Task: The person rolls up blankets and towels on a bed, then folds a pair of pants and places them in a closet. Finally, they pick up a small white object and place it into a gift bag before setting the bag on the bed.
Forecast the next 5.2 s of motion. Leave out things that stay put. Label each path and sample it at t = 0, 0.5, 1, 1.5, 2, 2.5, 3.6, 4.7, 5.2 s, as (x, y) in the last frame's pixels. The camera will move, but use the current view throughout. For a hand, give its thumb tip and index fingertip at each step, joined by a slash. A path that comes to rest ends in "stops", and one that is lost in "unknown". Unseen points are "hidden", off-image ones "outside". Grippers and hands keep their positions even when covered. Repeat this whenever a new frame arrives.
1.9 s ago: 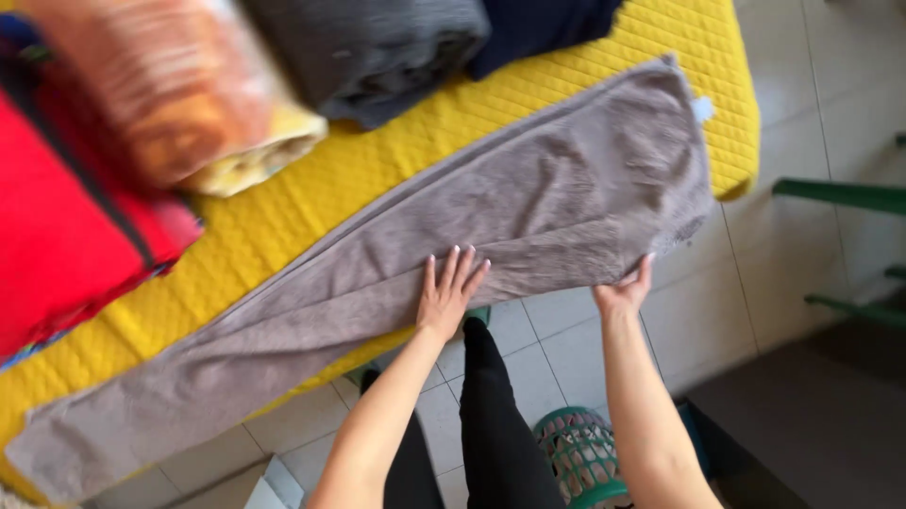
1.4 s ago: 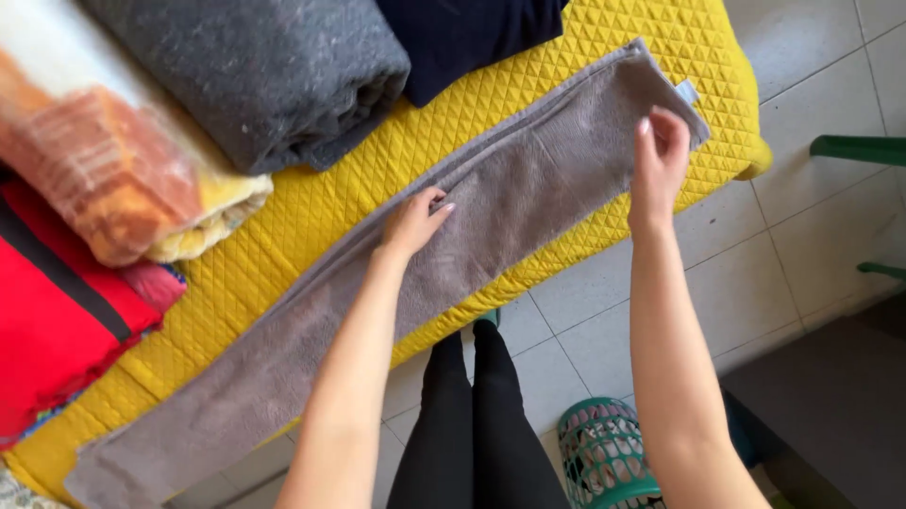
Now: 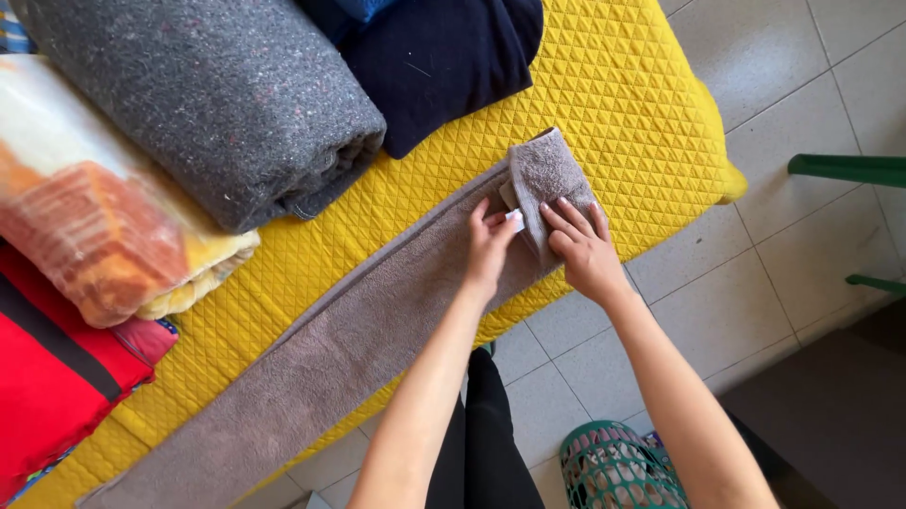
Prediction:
taupe towel: (375, 311) (375, 315) (348, 329) (324, 353) (264, 396) (227, 412) (114, 495) outside outside
left hand: (513, 216)/(490, 198) (595, 224)/(551, 185) (462, 216)/(450, 203) (544, 236)/(463, 226) (442, 292)/(412, 267) (444, 302)/(382, 279) (204, 432)/(167, 421) (154, 507)/outside outside/(159, 501)
right hand: (564, 247)/(561, 250) (573, 218)/(605, 194) (492, 303)/(483, 278) (529, 265)/(540, 250) (420, 353)/(421, 314) (412, 336)/(414, 306) (245, 435)/(261, 400) outside outside/(147, 489)

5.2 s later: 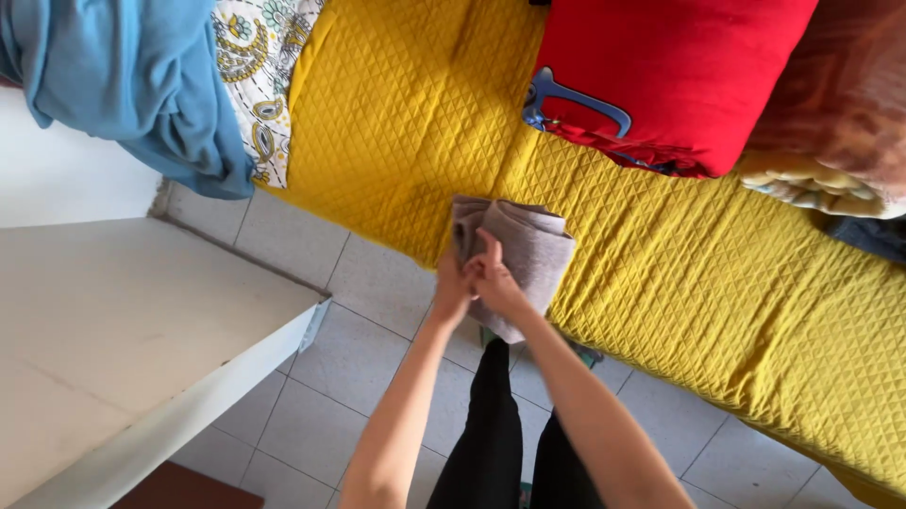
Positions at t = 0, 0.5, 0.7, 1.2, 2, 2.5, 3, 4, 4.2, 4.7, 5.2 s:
taupe towel: (517, 264) (525, 269) (563, 273) (760, 252) (734, 220) (715, 215) stops
left hand: (475, 263)/(464, 247) (499, 269)/(468, 250) (548, 280)/(520, 252) (715, 262)/(685, 225) (738, 288)/(733, 239) outside/(863, 473) outside outside outside outside outside
right hand: (474, 276)/(483, 233) (570, 318)/(601, 299) (566, 315)/(557, 309) (696, 304)/(785, 292) (701, 355)/(718, 318) (785, 506)/(810, 488) outside outside outside outside outside

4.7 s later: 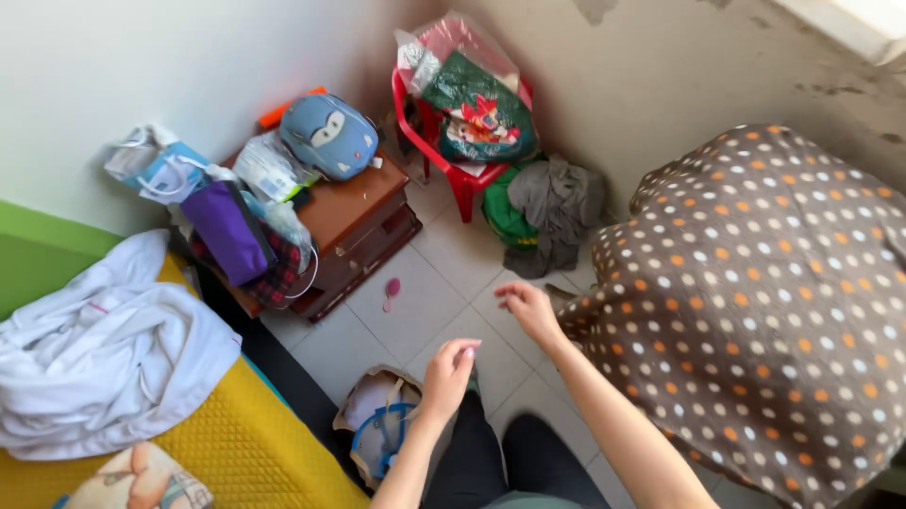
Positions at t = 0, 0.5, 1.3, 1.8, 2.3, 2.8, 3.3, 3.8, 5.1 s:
gray pants: (553, 209) (552, 229) (579, 238) (480, 241) (509, 166) (495, 191) (443, 314) (453, 383) outside
left hand: (468, 349)/(475, 343) (460, 240)/(466, 240) (467, 198)/(471, 198) (506, 145)/(515, 127) (506, 41)/(519, 35) (490, 179)/(488, 130) (369, 293)/(375, 279) (389, 474)/(382, 469) outside
right hand: (509, 294)/(498, 291) (510, 225)/(511, 222) (533, 209)/(547, 217) (514, 132)/(508, 143) (566, 76)/(586, 48) (464, 162)/(467, 127) (404, 315)/(398, 259) (416, 488)/(384, 455) outside

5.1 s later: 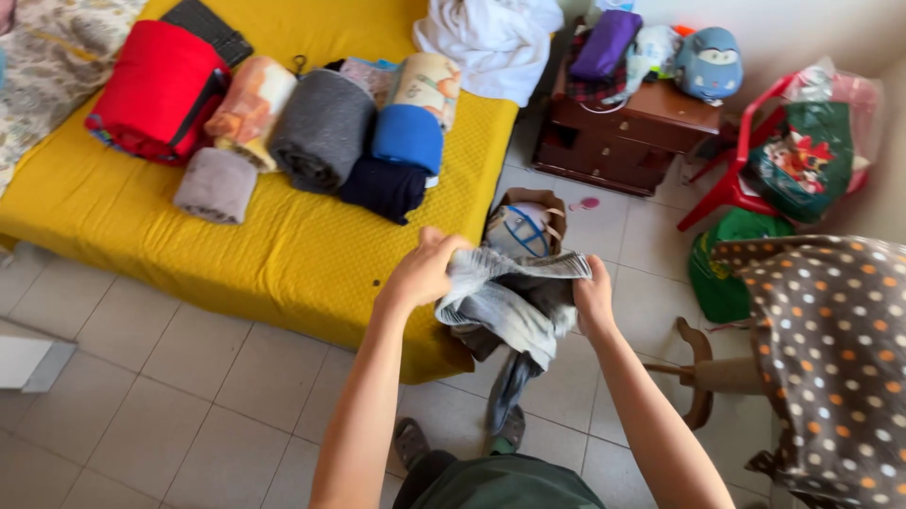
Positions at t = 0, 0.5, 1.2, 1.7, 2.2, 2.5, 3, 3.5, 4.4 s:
gray pants: (515, 311) (418, 367) (393, 347) (406, 356) (413, 340) (417, 337) (422, 344) (430, 359) (449, 302)
left hand: (458, 278)/(469, 247) (419, 322)/(429, 302) (397, 358)/(391, 329) (388, 323)/(395, 315) (397, 302)/(405, 300) (398, 308)/(403, 299) (405, 303)/(410, 291) (415, 307)/(423, 299) (358, 293)/(369, 298)
right hand: (567, 269)/(563, 262) (444, 344)/(442, 316) (424, 323)/(410, 311) (419, 337)/(416, 316) (431, 333)/(430, 301) (425, 325)/(423, 310) (424, 348)/(421, 329) (440, 361)/(436, 330) (589, 250)/(591, 239)

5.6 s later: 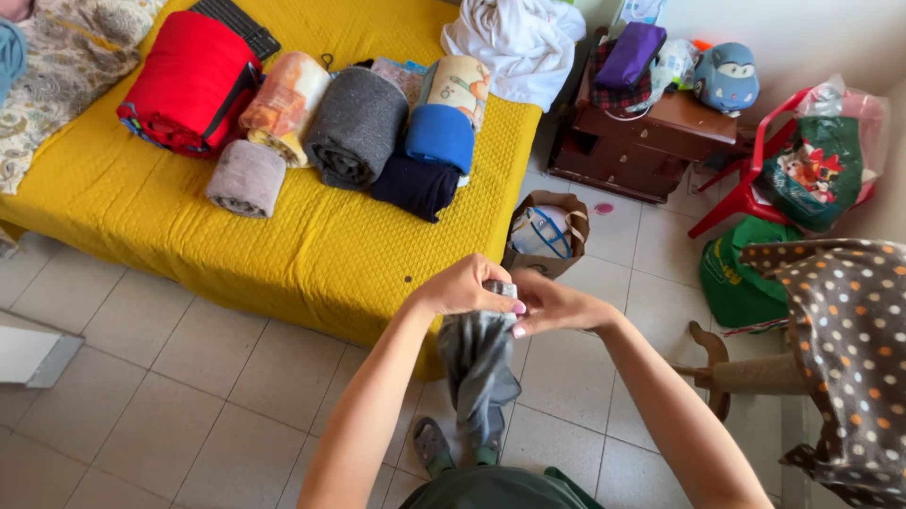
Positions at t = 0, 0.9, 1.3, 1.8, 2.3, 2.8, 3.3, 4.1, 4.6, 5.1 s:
gray pants: (478, 353) (534, 313) (580, 282) (660, 316) (603, 254) (511, 197) (274, 202) (331, 229) (262, 198) (247, 211)
left hand: (519, 320)/(507, 316) (448, 282)/(432, 249) (492, 226)/(486, 194) (707, 211)/(709, 185) (643, 152)/(650, 157) (453, 120)/(475, 112) (152, 116)/(178, 91) (119, 148)/(126, 141) (86, 224)/(90, 204) (154, 261)/(158, 250)
right hand: (511, 333)/(504, 294) (669, 275)/(659, 253) (806, 251)/(798, 214) (720, 198)/(738, 180) (615, 298)/(609, 285) (524, 279)/(493, 284) (449, 248)/(438, 233) (562, 250)/(564, 243) (440, 122)/(442, 121) (341, 210)/(344, 212)

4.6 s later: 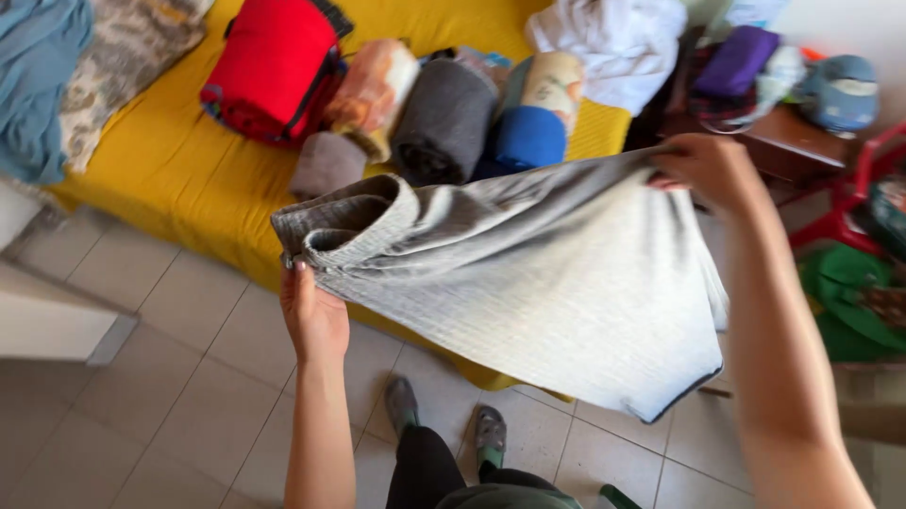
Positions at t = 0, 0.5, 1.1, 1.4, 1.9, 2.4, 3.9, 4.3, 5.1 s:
taupe towel: (327, 165) (327, 165) (327, 165) (331, 176) (327, 105) (422, 76) (429, 122) stops
gray pants: (545, 269) (397, 229) (385, 218) (409, 175) (409, 175) (409, 175) (398, 234) (408, 249) (413, 256)
left hand: (305, 265)/(304, 241) (279, 266)/(282, 254) (295, 249)/(294, 249) (326, 198)/(319, 203) (313, 127)/(319, 124) (421, 103)/(407, 97) (312, 251)/(289, 253) (331, 266)/(335, 274) (309, 277)/(308, 288)
right hand: (660, 159)/(655, 157) (449, 215)/(451, 217) (384, 219)/(395, 212) (366, 202)/(378, 213) (387, 161)/(399, 169) (463, 120)/(470, 126) (396, 294)/(410, 281) (484, 338)/(470, 349) (525, 378)/(528, 381)

